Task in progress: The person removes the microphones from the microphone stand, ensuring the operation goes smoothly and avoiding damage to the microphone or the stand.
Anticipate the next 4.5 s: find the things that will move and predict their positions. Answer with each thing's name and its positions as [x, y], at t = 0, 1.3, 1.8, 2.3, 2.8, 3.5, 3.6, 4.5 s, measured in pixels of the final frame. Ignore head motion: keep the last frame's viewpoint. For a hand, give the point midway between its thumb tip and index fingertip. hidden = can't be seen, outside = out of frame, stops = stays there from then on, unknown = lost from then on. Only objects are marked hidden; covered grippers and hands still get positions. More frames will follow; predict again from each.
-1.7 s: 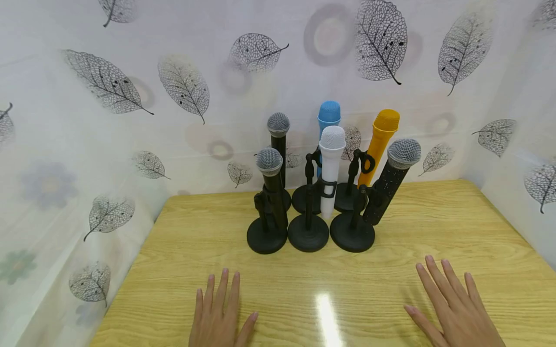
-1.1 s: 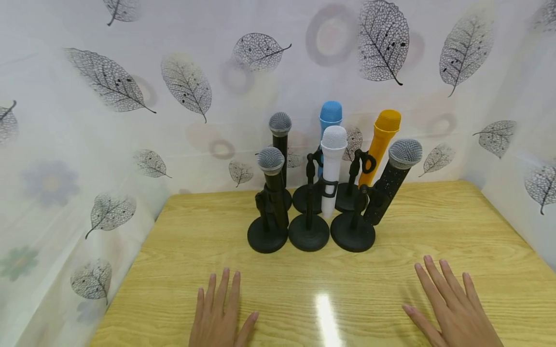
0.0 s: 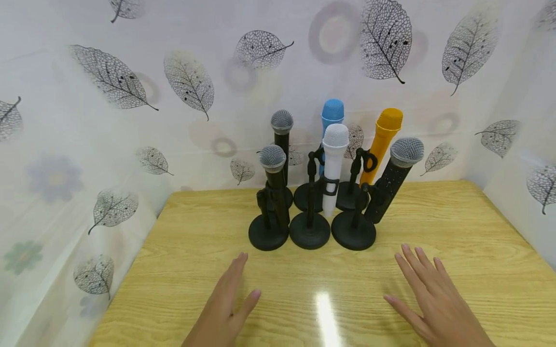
black microphone with silver mesh head: [277, 186] [277, 186] [277, 186] [277, 186] [277, 189] [279, 201] [280, 202] [289, 215]
black round-base microphone stand: [267, 220] [267, 220] [267, 220] [267, 220] [266, 224] [268, 236] [269, 237] [274, 252]
left hand: [253, 270] [254, 195] [264, 189] [266, 194] [266, 198] [269, 210] [269, 212] [275, 226]
right hand: [390, 277] [327, 255] [314, 242] [311, 229] [312, 226] stops

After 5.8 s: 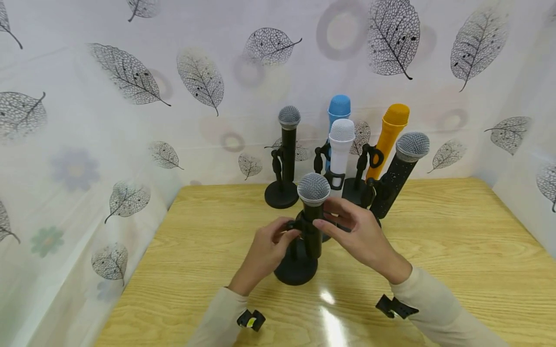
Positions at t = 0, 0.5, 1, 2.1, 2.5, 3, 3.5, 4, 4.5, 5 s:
black microphone with silver mesh head: [313, 217] [321, 219] [327, 219] stops
black round-base microphone stand: [295, 253] [301, 255] [306, 256] stops
left hand: [299, 228] [307, 231] [313, 231] stops

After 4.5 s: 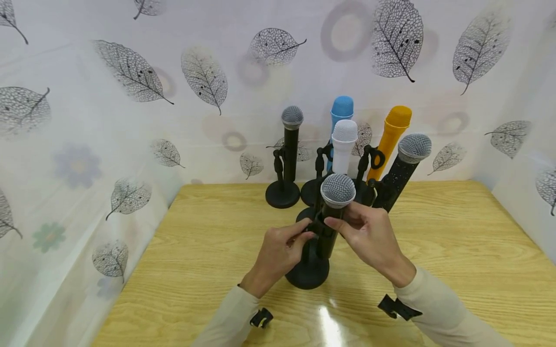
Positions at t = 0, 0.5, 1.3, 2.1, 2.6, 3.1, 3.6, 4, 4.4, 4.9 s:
black microphone with silver mesh head: [331, 218] [332, 218] [329, 215] [329, 214] [331, 212] [332, 209] [334, 205] [335, 202] [336, 199] [338, 196]
right hand: [329, 219] [328, 218] [328, 215] [324, 215] [326, 215] [328, 214] [328, 209] [330, 205] [332, 201] [333, 198]

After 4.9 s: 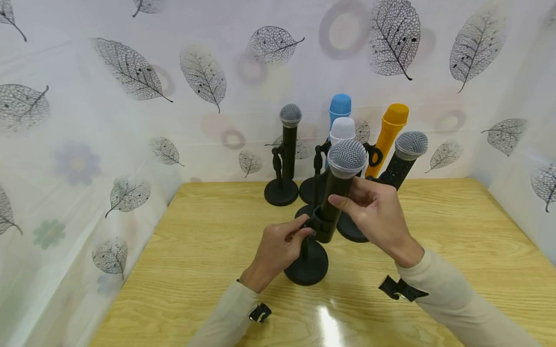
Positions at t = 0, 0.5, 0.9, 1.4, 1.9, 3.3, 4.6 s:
black microphone with silver mesh head: [335, 193] [339, 189] [342, 185] [346, 183] [350, 179] [364, 168] [419, 142]
right hand: [331, 195] [334, 191] [337, 187] [342, 184] [348, 183] [362, 168] [419, 144]

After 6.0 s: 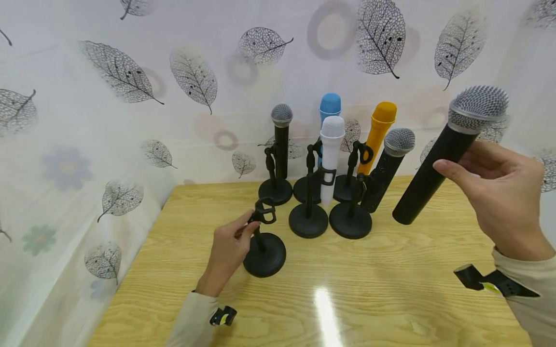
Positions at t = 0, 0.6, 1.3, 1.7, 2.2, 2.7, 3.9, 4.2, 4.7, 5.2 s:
black microphone with silver mesh head: [444, 159] [440, 172] [425, 191] [417, 204] [412, 219] [408, 231] [406, 235] [403, 235] [385, 234] [385, 234]
black round-base microphone stand: [261, 242] [245, 233] [237, 223] [233, 218] [231, 211] [227, 205] [225, 201] stops
left hand: [257, 218] [240, 209] [230, 199] [225, 192] [222, 185] [218, 178] [215, 178] [213, 203] [252, 210] [265, 179]
right hand: [445, 153] [445, 163] [431, 177] [420, 187] [409, 199] [402, 212] [399, 217] [405, 212] [404, 217] [377, 236]

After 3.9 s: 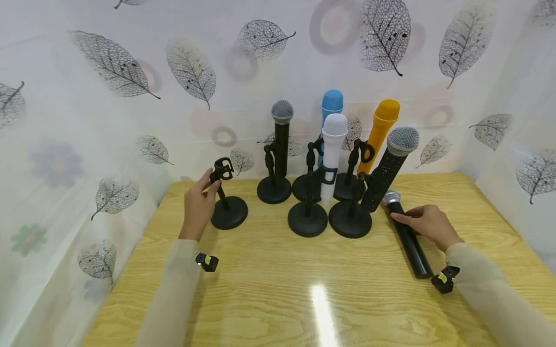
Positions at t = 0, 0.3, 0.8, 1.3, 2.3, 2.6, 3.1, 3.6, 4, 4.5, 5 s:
black microphone with silver mesh head: [407, 235] [405, 235] [388, 235] stops
black microphone with gray mesh head: [281, 140] [281, 140] [281, 140] [281, 140] [281, 140] [281, 140] [279, 143] [277, 150] [276, 155] [275, 162] [275, 168]
black round-base microphone stand: [272, 177] [272, 177] [272, 177] [272, 177] [273, 178] [273, 178] [271, 183] [269, 189] [267, 194] [266, 201] [265, 207]
left hand: [213, 175] [211, 201] [252, 209] [264, 177] [270, 153] [271, 154] [269, 159] [267, 166] [266, 174] [265, 181] [264, 187]
right hand: [399, 216] [406, 212] [405, 217] [378, 236] [323, 234] [319, 231] [318, 232] [319, 231] [320, 230] [320, 229] [321, 226]

